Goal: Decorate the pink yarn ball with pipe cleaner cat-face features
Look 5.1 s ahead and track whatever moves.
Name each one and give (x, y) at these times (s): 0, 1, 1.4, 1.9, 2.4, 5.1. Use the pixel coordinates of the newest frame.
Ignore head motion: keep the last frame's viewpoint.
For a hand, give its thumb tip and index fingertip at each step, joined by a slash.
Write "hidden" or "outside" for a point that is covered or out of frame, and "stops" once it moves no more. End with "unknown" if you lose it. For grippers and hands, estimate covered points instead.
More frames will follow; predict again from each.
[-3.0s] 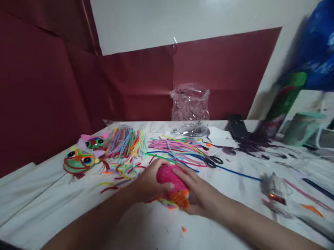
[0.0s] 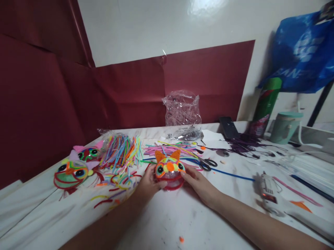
left hand: (166, 182)/(161, 166) (146, 162)/(144, 173) unknown
right hand: (181, 171)/(175, 165) (186, 169)/(187, 171) unknown

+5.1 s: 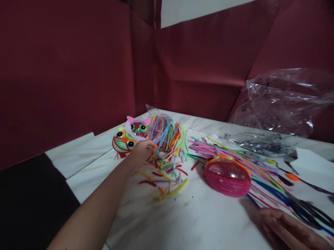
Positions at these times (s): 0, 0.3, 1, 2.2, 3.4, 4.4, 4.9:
left hand: (153, 150)/(156, 152) (168, 158)/(173, 157) (167, 155)/(171, 152) (170, 164)/(171, 168) (170, 164)/(170, 169) (170, 158)/(171, 161) (166, 155)/(168, 157)

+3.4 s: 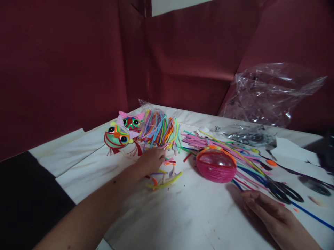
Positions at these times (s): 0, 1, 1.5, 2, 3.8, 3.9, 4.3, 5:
left hand: (162, 158)/(163, 162) (162, 151)/(163, 155) (158, 149)/(161, 151) (153, 148)/(152, 152) (151, 143)/(154, 146) (156, 146)/(159, 149) (152, 147)/(155, 150) (153, 146)/(157, 149)
right hand: (241, 199)/(242, 204) (245, 192)/(242, 202) stops

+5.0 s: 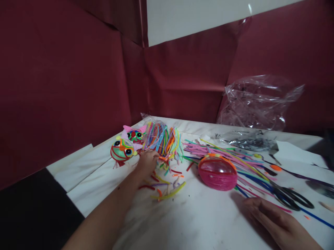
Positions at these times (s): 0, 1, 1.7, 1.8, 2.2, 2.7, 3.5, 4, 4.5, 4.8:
short orange pipe cleaner: (163, 159) (246, 200) (237, 205) (237, 207) (239, 201) (238, 209) (243, 225) (238, 218) (250, 232) (247, 229)
left hand: (156, 157)/(160, 160) (232, 200)/(238, 187) (230, 204)/(227, 201) (231, 203)/(227, 198) (223, 188)/(221, 191) (232, 207)/(226, 211) (225, 211)/(228, 216) (224, 211)/(229, 217) (221, 205)/(222, 210) (219, 204)/(224, 205)
right hand: (247, 210)/(247, 212) (269, 210)/(250, 202) (241, 209)/(242, 219) (240, 209)/(243, 220) (239, 205)/(246, 217) (237, 211)/(240, 218) (238, 220)/(245, 232) (235, 216)/(246, 232) (236, 213)/(242, 228) (235, 213)/(243, 228)

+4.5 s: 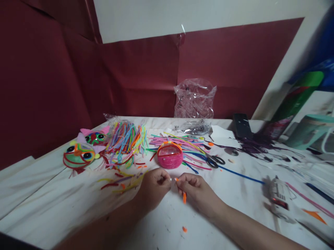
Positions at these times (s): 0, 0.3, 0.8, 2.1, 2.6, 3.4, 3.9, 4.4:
short orange pipe cleaner: (183, 192) (182, 191) (180, 191) (175, 188) (178, 183) (175, 175) (173, 180) (171, 177)
left hand: (168, 181)/(169, 184) (167, 181)/(171, 180) (168, 182)/(170, 188) (173, 177)/(170, 183) (176, 186)/(172, 191) (173, 176)/(170, 183) (171, 178)/(169, 184) (169, 176)/(167, 181)
right hand: (175, 182)/(179, 191) (174, 182)/(180, 191) (172, 185)/(181, 193) (178, 184)/(172, 182) (180, 182)/(177, 187) (177, 177)/(176, 182) (176, 184)/(182, 191) (178, 176)/(179, 182)

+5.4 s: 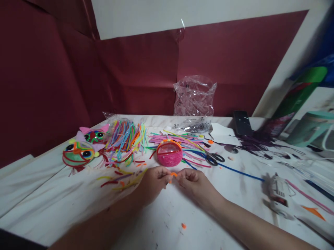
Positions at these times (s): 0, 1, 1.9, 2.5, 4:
pink yarn ball with orange cat face: (170, 153) (179, 162) (180, 165) stops
short orange pipe cleaner: (174, 174) (184, 159) (182, 165) (200, 149) hidden
left hand: (171, 176)/(171, 179) (180, 171)/(173, 150) (182, 177)/(179, 153) (178, 176)/(174, 152) (175, 164)/(176, 152)
right hand: (174, 177)/(180, 182) (188, 160)/(190, 166) (189, 166)/(189, 172) (199, 152)/(203, 157) (188, 169)/(185, 172)

